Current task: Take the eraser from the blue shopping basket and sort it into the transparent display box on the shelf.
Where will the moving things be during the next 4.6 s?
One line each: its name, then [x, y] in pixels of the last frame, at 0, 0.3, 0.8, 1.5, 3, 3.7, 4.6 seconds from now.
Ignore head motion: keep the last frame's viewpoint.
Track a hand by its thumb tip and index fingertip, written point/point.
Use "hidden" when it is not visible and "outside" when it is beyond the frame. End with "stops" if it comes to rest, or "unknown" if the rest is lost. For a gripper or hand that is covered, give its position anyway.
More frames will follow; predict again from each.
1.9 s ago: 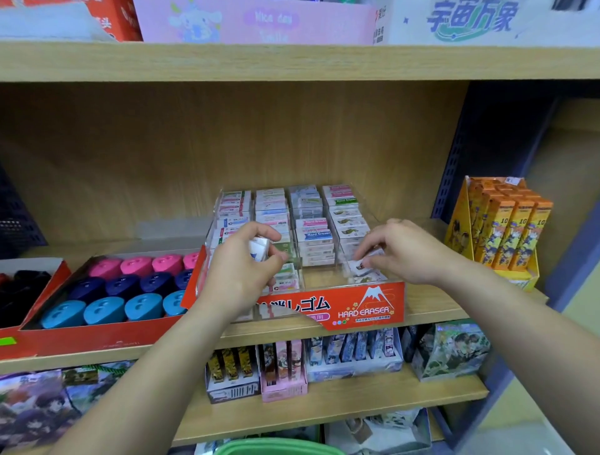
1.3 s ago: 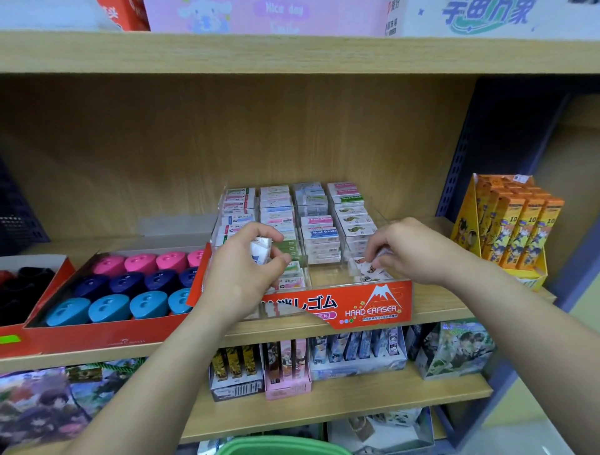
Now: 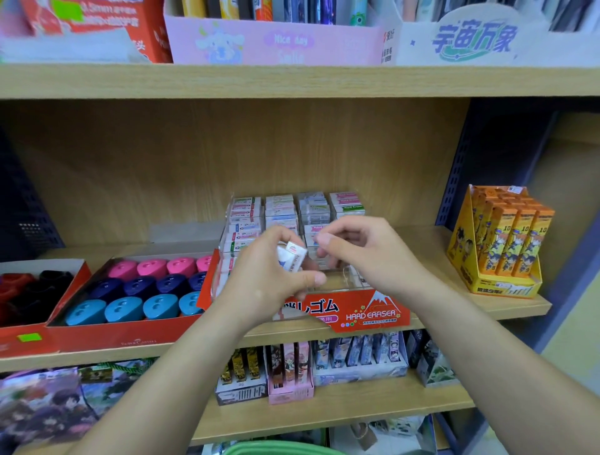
white eraser with orange picture: [294, 255] [306, 257] [317, 254] [372, 274] hidden [371, 279] hidden
blue and white eraser: [283, 257] [274, 261] [266, 255] [278, 252] [338, 250] [322, 232] [296, 247]
left hand: [322, 276]/[301, 250] [315, 271]/[299, 246] [301, 252]/[295, 241] [278, 261]/[285, 215] [287, 263]/[293, 257] [270, 264]/[262, 238] outside
right hand: [318, 243]/[318, 246] [315, 250]/[310, 239] [329, 255]/[321, 243] [380, 262]/[377, 266] [336, 243]/[323, 234] [324, 223]/[318, 224] outside

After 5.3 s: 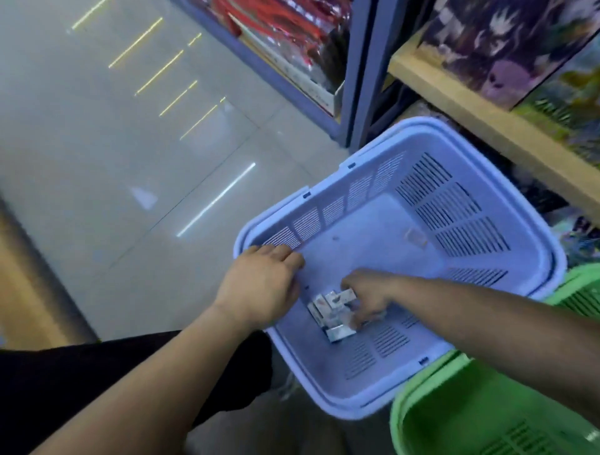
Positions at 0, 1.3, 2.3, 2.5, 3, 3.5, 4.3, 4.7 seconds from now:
blue shopping basket: [398, 267] [392, 254] [385, 292] stops
bunch of wrapped erasers: [337, 311] [330, 318] outside outside outside outside outside outside
left hand: [291, 285]/[287, 280] [296, 273]/[297, 267] outside outside outside outside/[594, 215] [575, 221]/[583, 197] outside/[578, 195]
right hand: [350, 326]/[347, 292] [336, 343]/[342, 322] outside/[590, 355] outside outside outside outside outside

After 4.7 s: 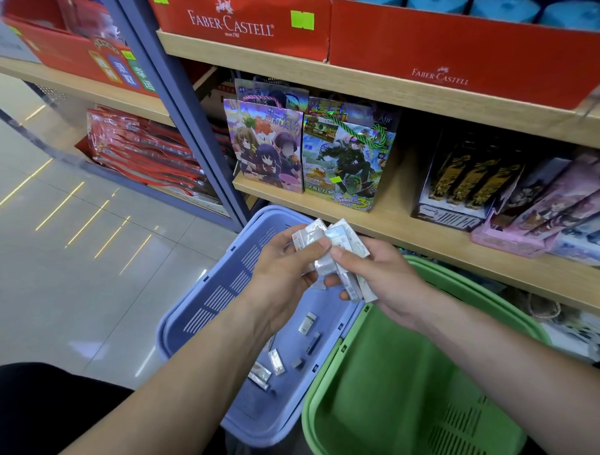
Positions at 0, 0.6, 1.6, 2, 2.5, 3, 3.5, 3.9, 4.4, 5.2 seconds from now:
bunch of wrapped erasers: [333, 253] [304, 251] [315, 251] [308, 248] [292, 249] [278, 266] [347, 247] [430, 234] [566, 216] outside
pink and white eraser: hidden hidden hidden hidden [345, 262] [343, 257] [431, 254] [548, 261] outside outside
left hand: [328, 240]/[318, 231] [308, 232]/[308, 232] [322, 240]/[311, 232] [320, 238]/[308, 228] [312, 239]/[293, 229] [294, 254]/[275, 242] [367, 238]/[353, 220] [455, 233]/[444, 205] outside outside
right hand: [329, 249]/[321, 245] [344, 238]/[337, 236] [336, 238]/[316, 245] [328, 248]/[329, 245] [318, 280]/[314, 244] [328, 250]/[318, 228] [418, 247]/[388, 226] [547, 234]/[498, 212] outside outside

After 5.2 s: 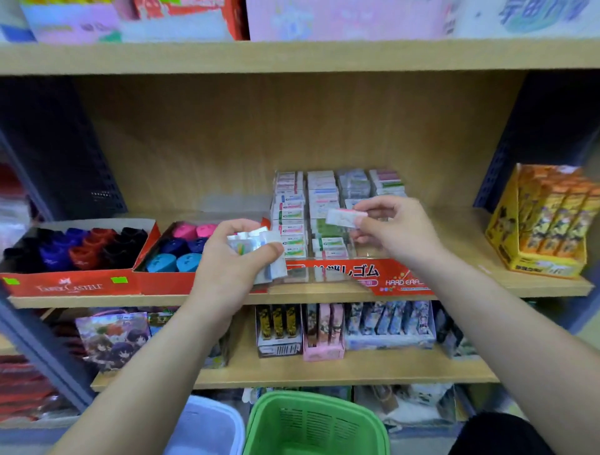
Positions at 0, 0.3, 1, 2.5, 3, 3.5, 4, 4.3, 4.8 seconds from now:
bunch of wrapped erasers: [259, 251] [274, 238] [295, 236] [309, 244] [295, 233] [294, 219] [302, 220] [321, 233] [315, 237]
pink and white eraser: [346, 219] [362, 204] [391, 231] hidden hidden hidden hidden hidden hidden
white eraser with small print: hidden hidden hidden [360, 234] [375, 233] [367, 246] [370, 251] stops
white eraser with brown picture: hidden hidden hidden hidden hidden hidden hidden [340, 227] [366, 228]
left hand: [280, 246]/[262, 226] [297, 232]/[277, 215] [315, 230]/[297, 212] [346, 232]/[319, 214] [327, 226]/[307, 209] [322, 212]/[304, 196] [330, 214]/[315, 196] [353, 229]/[337, 201] [345, 233]/[330, 213]
right hand: [356, 221]/[355, 213] [373, 199]/[366, 192] [375, 229]/[372, 235] [358, 249]/[356, 224] [381, 236]/[377, 224] [366, 237]/[365, 237] [369, 211]/[362, 211] [341, 217]/[339, 221] [365, 208]/[359, 215]

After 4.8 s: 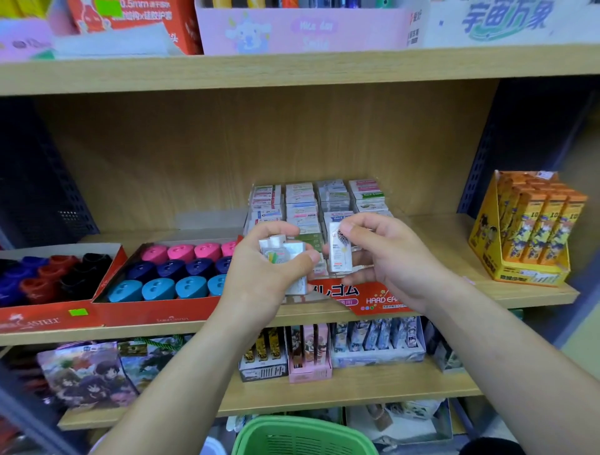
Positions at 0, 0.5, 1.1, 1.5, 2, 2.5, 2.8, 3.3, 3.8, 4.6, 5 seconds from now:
bunch of wrapped erasers: [286, 260] [297, 263] [310, 247] [309, 246] [304, 244] [289, 235] [279, 240] [284, 239] [277, 234] [276, 234] [284, 242]
white eraser with brown picture: [339, 248] [345, 256] [410, 240] [392, 253] [394, 259] stops
pale blue eraser: hidden hidden hidden hidden hidden [322, 248] [328, 246] [343, 240] [351, 251] [349, 263] [349, 263]
left hand: [318, 254]/[302, 233] [336, 257]/[320, 235] [339, 245]/[327, 228] [337, 246]/[325, 229] [337, 237]/[322, 224] [329, 232]/[312, 225] [316, 239]/[304, 228] [316, 243]/[306, 229] [296, 238]/[296, 227] [293, 241]/[286, 220] [320, 256]/[307, 232]
right hand: [338, 227]/[333, 233] [349, 252]/[328, 252] [412, 242]/[407, 231] [390, 252]/[383, 247] [384, 239]/[376, 239] [332, 258]/[328, 239] [344, 243]/[335, 240] [360, 236]/[359, 226] [354, 241]/[350, 237] [353, 239]/[356, 242] [323, 234]/[312, 231]

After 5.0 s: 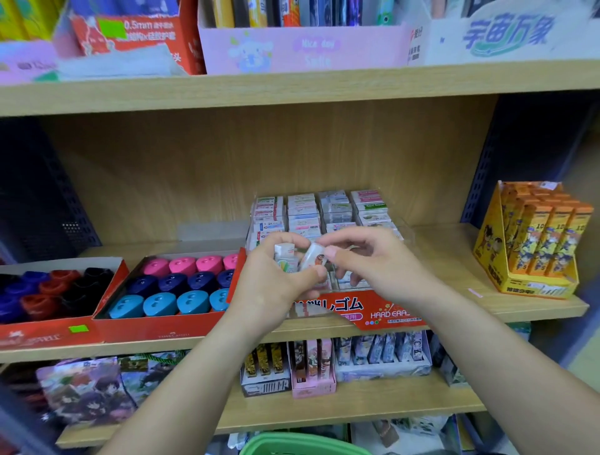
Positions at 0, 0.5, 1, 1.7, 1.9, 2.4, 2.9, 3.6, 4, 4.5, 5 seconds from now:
bunch of wrapped erasers: [287, 257] [288, 273] [288, 259] [296, 252] [298, 254] [304, 267] [281, 268] [304, 252] [324, 259] hidden hidden
white eraser with red picture: [314, 257] [334, 269] [408, 236] [392, 261] [391, 264] [391, 264] [391, 264] [391, 264] hidden hidden hidden
white eraser with dark picture: hidden hidden hidden [300, 248] [302, 250] [324, 262] [333, 258] [401, 274] hidden hidden hidden
white eraser with green picture: hidden hidden hidden hidden hidden hidden hidden hidden [317, 250] [335, 257] [333, 260]
left hand: [323, 271]/[310, 246] [322, 284]/[313, 263] [315, 258]/[304, 256] [317, 252]/[303, 247] [319, 254]/[308, 251] [342, 278]/[333, 256] [317, 269]/[313, 251] [312, 256]/[318, 232] [333, 251]/[330, 237] [317, 257]/[323, 245] [273, 253]/[279, 250]
right hand: [327, 249]/[315, 245] [334, 274]/[328, 267] [409, 237]/[415, 227] [389, 256]/[391, 255] [393, 250]/[398, 247] [331, 261]/[334, 252] [349, 256]/[340, 245] [405, 258]/[398, 262] [374, 257]/[368, 255] [347, 255]/[347, 241] [331, 256]/[329, 246]

